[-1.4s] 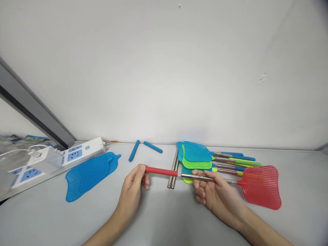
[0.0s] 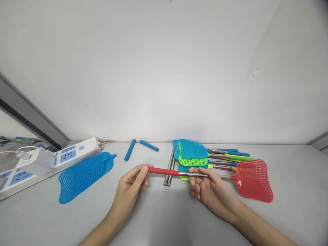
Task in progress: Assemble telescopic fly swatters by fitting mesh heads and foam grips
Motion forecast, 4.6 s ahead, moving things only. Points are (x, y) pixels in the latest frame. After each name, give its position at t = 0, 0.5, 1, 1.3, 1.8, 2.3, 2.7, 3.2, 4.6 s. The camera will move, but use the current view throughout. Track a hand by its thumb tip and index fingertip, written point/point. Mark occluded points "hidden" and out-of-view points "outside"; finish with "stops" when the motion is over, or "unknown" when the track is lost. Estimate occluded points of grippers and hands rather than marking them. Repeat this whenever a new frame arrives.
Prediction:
red foam grip: (163, 172) (169, 174) (170, 173) (169, 174) (177, 177) (182, 181) (183, 182) (179, 184) (178, 185)
left hand: (146, 169)/(152, 168) (153, 172)/(159, 177) (154, 176)/(159, 169) (155, 177)/(159, 170) (160, 186)/(164, 178) (162, 191)/(170, 185) (162, 189)/(171, 180) (165, 192)/(172, 181) (166, 192)/(171, 187)
right hand: (201, 168)/(192, 171) (201, 168)/(192, 171) (200, 170)/(190, 170) (200, 170)/(191, 171) (200, 170)/(190, 172) (199, 172)/(190, 177) (199, 172)/(189, 177) (197, 173)/(187, 180) (196, 174)/(186, 181)

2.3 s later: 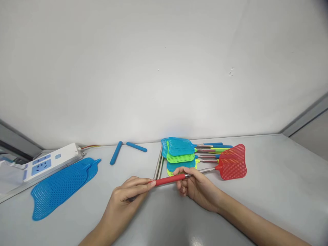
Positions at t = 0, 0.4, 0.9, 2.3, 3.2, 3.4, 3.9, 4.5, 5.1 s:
red foam grip: (170, 180) (171, 181) (167, 183) (166, 184) (166, 194) (165, 193) (163, 192) (165, 197) (165, 201)
red mesh swatter head on metal rod: (218, 168) (220, 172) (218, 170) (219, 171) (218, 175) (218, 177) (213, 167) (216, 171) (216, 176)
left hand: (150, 192)/(158, 185) (150, 191)/(159, 180) (153, 193)/(160, 181) (154, 192)/(160, 187) (158, 204)/(164, 200) (155, 201)/(160, 201) (155, 200)/(157, 206) (156, 204)/(156, 215) (158, 203)/(152, 222)
right hand: (186, 169)/(177, 175) (185, 169)/(176, 175) (183, 171)/(174, 178) (183, 171)/(173, 179) (180, 178)/(169, 186) (186, 171)/(178, 179) (198, 161)/(201, 176) (199, 163)/(205, 181) (198, 168)/(206, 188)

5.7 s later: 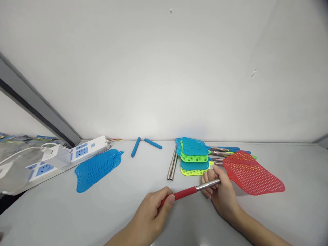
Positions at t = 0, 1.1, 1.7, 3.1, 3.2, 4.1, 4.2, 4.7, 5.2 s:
left hand: (174, 197)/(169, 212) (175, 197)/(173, 209) (174, 196)/(174, 203) (174, 197)/(173, 201) (173, 197)/(170, 201) (171, 199)/(166, 202) (170, 200)/(166, 202) (173, 199)/(165, 203) (175, 196)/(174, 198)

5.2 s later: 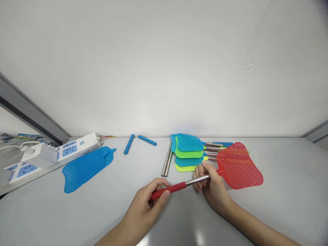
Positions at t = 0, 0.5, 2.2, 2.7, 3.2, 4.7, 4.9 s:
red foam grip: (169, 190) (170, 192) hidden hidden (188, 212) (187, 208) (188, 200)
red mesh swatter head on metal rod: (221, 172) (219, 174) (225, 193) (208, 171) (210, 155) (208, 155) (205, 151)
right hand: (202, 162)/(206, 180) (195, 166)/(205, 189) (192, 194)/(203, 243) (201, 165)/(192, 177) (210, 138)/(197, 151) (215, 143)/(210, 170) (211, 139)/(208, 163)

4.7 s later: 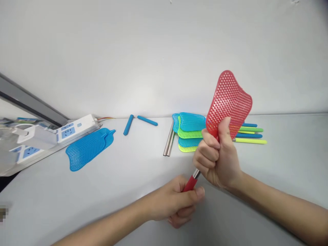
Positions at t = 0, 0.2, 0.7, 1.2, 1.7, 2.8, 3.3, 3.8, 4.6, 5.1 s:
red foam grip: (189, 187) (190, 180) (189, 174) (192, 161) (190, 168) (196, 194) (196, 186) (186, 154) (191, 193) (191, 200)
red mesh swatter head on metal rod: (215, 134) (211, 129) (213, 120) (241, 108) (238, 110) (223, 125) (215, 126) (234, 122) (225, 141) (214, 141)
left hand: (203, 190)/(180, 206) (200, 181)/(179, 199) (193, 168)/(197, 184) (184, 158)/(190, 178) (188, 163)/(175, 187) (209, 200)/(194, 216) (214, 204)/(192, 206) (187, 156)/(185, 164) (200, 169)/(196, 200) (203, 174)/(202, 199)
right hand: (226, 119)/(217, 150) (221, 115)/(215, 143) (226, 102)/(219, 130) (257, 85)/(245, 122) (249, 88)/(244, 125) (234, 108)/(230, 141) (221, 116)/(220, 143) (240, 116)/(232, 144) (223, 140)/(226, 165) (207, 130)/(212, 154)

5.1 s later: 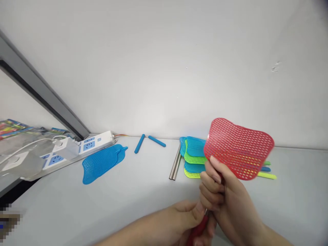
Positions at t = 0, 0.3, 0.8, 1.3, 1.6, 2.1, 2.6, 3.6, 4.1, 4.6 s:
red foam grip: (199, 229) (195, 221) (196, 221) (201, 199) (199, 200) (197, 199) (195, 199) (194, 204) (194, 212) (201, 212)
red mesh swatter head on metal rod: (220, 171) (213, 164) (215, 152) (221, 158) (222, 157) (220, 157) (221, 157) (219, 163) (212, 165) (217, 170)
left hand: (210, 202)/(210, 231) (203, 192)/(210, 211) (202, 193)/(215, 225) (207, 198)/(201, 224) (208, 199)/(198, 219) (205, 198)/(197, 216) (205, 200)/(196, 218) (203, 204)/(196, 216) (204, 210)/(195, 223) (202, 206)/(202, 233)
right hand: (214, 159)/(218, 183) (208, 152)/(205, 170) (214, 141)/(216, 158) (213, 147)/(227, 173) (212, 148)/(225, 174) (210, 149)/(222, 174) (212, 151)/(221, 176) (208, 158)/(216, 181) (201, 161)/(211, 183) (200, 163)/(208, 184)

